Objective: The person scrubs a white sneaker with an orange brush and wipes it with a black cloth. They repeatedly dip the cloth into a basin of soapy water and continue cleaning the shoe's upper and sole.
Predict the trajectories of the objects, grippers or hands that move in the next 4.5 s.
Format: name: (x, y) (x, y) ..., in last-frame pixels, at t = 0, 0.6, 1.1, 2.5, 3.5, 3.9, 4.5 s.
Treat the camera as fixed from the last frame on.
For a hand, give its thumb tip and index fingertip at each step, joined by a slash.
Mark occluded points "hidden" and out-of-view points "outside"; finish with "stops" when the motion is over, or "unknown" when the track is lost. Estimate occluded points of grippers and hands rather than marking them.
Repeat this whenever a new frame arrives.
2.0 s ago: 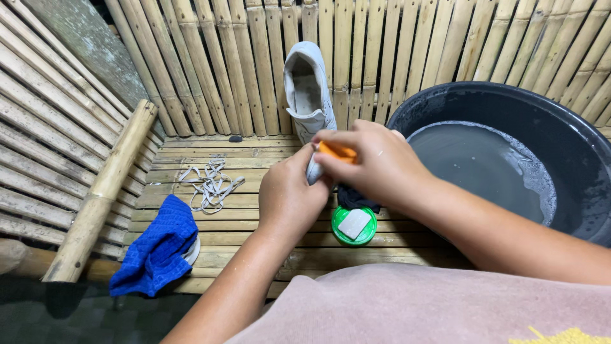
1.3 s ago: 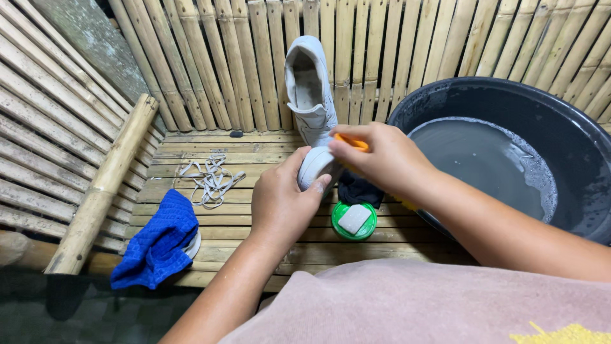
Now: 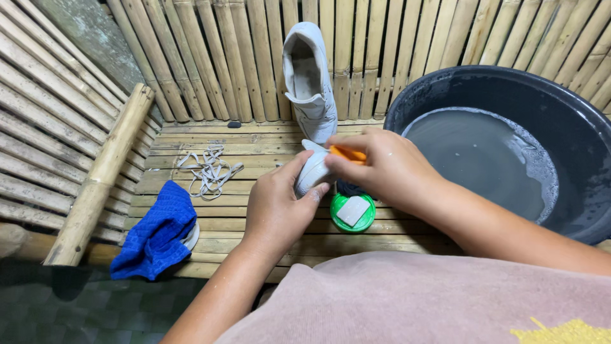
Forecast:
white sneaker: (314, 172) (321, 173) (327, 166) (292, 170) (274, 167) (289, 159) (296, 153)
orange scrub brush: (349, 155) (352, 159) (365, 153) (379, 214) (375, 237) stops
black cloth: (351, 189) (351, 189) (351, 189) (351, 189) (339, 163) (341, 146) (349, 165)
left hand: (326, 188)/(311, 154) (333, 186)/(323, 148) (341, 179)/(330, 147) (278, 182)/(265, 149) (270, 161)/(247, 133) (292, 152)/(256, 121) (309, 152)/(287, 133)
right hand: (335, 162)/(337, 147) (342, 166)/(340, 146) (345, 160)/(345, 141) (345, 196)/(346, 184) (351, 174)/(355, 169) (350, 135)/(347, 132) (309, 128)/(309, 104)

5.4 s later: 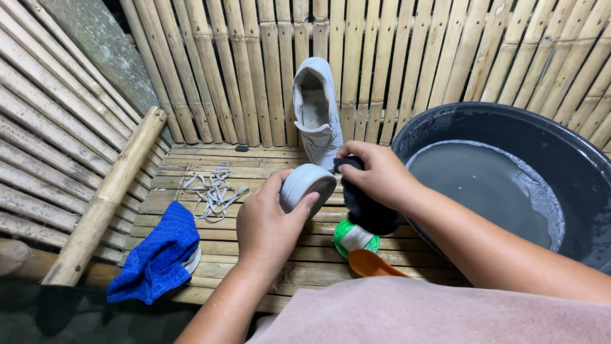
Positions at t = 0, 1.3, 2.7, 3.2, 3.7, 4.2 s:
white sneaker: (308, 189) (309, 184) (323, 175) (326, 174) (323, 172) (318, 177)
black cloth: (368, 204) (422, 194) (424, 195) (423, 198) (431, 194) (439, 186)
left hand: (317, 195)/(294, 176) (309, 174)/(289, 156) (321, 169)/(304, 146) (323, 166)/(307, 145) (322, 164)/(306, 143) (316, 170)/(301, 151)
right hand: (341, 168)/(341, 160) (442, 161)/(448, 151) (431, 185)/(427, 178) (423, 206)/(418, 185) (431, 188)/(448, 170) (430, 171)/(433, 172)

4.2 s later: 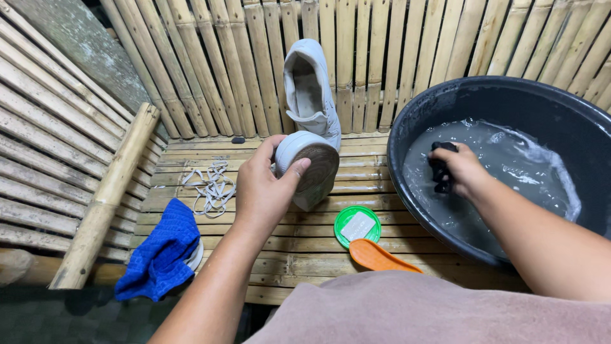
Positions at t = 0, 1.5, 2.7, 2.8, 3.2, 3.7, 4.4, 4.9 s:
black cloth: (442, 164) (470, 163) (429, 164) (430, 165) (443, 181) (468, 150) (446, 143) (474, 141)
right hand: (432, 150)/(435, 150) (497, 138)/(455, 149) (416, 195)/(420, 164) (419, 197)/(421, 164) (442, 174)/(445, 173) (473, 127)/(471, 124) (465, 135)/(447, 127) (488, 130)/(461, 132)

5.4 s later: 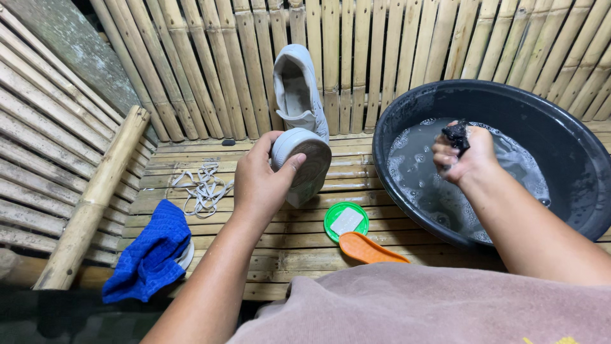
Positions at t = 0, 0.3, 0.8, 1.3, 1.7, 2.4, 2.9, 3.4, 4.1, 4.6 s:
white sneaker: (303, 165) (300, 166) (299, 166) (299, 164) (299, 165) (297, 165) (299, 166) (300, 167) (305, 171) (296, 180)
orange scrub brush: (370, 251) (370, 251) (370, 251) (370, 251) (370, 251) (370, 251) (370, 251) (370, 251) (358, 234) (352, 217)
black cloth: (456, 138) (412, 140) (378, 133) (381, 136) (373, 133) (385, 141) (367, 160) (366, 157) (372, 152) (372, 152)
left hand: (302, 157)/(286, 138) (299, 158)/(283, 138) (297, 159)/(280, 140) (298, 157)/(281, 138) (298, 157)/(280, 137) (295, 159)/(279, 140) (299, 160)/(282, 139) (299, 160)/(281, 139) (306, 171)/(293, 149) (292, 187)/(281, 159)
right hand: (453, 127)/(455, 132) (429, 131)/(411, 117) (382, 113)/(379, 110) (402, 120)/(407, 117) (390, 106)/(381, 108) (426, 134)/(431, 118) (364, 149)/(374, 124) (368, 149)/(373, 119) (363, 254)/(348, 227) (355, 236)/(344, 217)

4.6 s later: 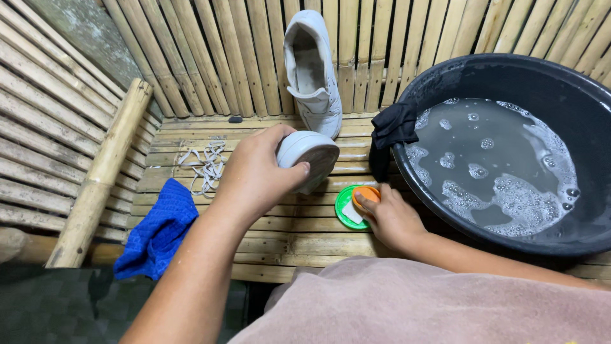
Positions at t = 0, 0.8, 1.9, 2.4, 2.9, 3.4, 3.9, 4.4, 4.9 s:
white sneaker: (309, 160) (284, 171) (277, 177) (277, 176) (278, 175) (274, 178) (275, 181) (266, 178) (279, 175)
orange scrub brush: (368, 201) (334, 173) (334, 188) (327, 187) (328, 191) (327, 187) (330, 190) (314, 193) (338, 189)
left hand: (306, 168)/(294, 137) (279, 182)/(268, 154) (267, 193)/(260, 165) (274, 194)/(266, 165) (277, 196)/(270, 168) (268, 193)/(260, 167) (265, 196)/(256, 172) (263, 195)/(252, 171) (274, 186)/(263, 162)
right hand: (367, 217)/(356, 197) (328, 161)/(316, 145) (318, 174)/(308, 158) (317, 178)/(308, 161) (315, 182)/(305, 157) (314, 173)/(305, 155) (315, 176)/(307, 155) (312, 191)/(300, 162) (322, 179)/(313, 164)

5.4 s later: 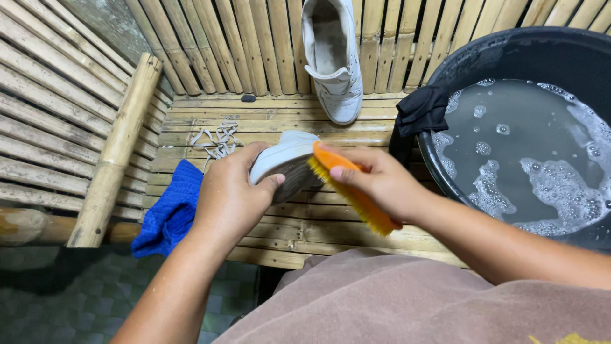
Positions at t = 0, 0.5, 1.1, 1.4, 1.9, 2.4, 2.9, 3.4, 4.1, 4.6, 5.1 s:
orange scrub brush: (353, 189) (361, 183) (362, 180) (365, 181) (363, 182) (364, 183) (361, 178) (352, 181) (339, 187) (354, 187) (349, 191)
left hand: (281, 178)/(272, 149) (277, 180)/(269, 147) (282, 185)/(276, 151) (285, 188)/(280, 156) (284, 186)/(277, 154) (282, 183)/(275, 151) (279, 181)/(271, 148) (267, 186)/(265, 155) (268, 189)/(266, 157) (270, 189)/(268, 154) (274, 188)/(272, 156)
right hand: (335, 171)/(322, 155) (339, 166)/(326, 162) (336, 159)/(323, 150) (341, 160)/(329, 152) (339, 161)/(328, 149) (342, 164)/(331, 153) (342, 157)/(333, 152) (332, 160)/(321, 155) (330, 174)/(317, 158) (330, 170)/(319, 152) (328, 174)/(315, 159)

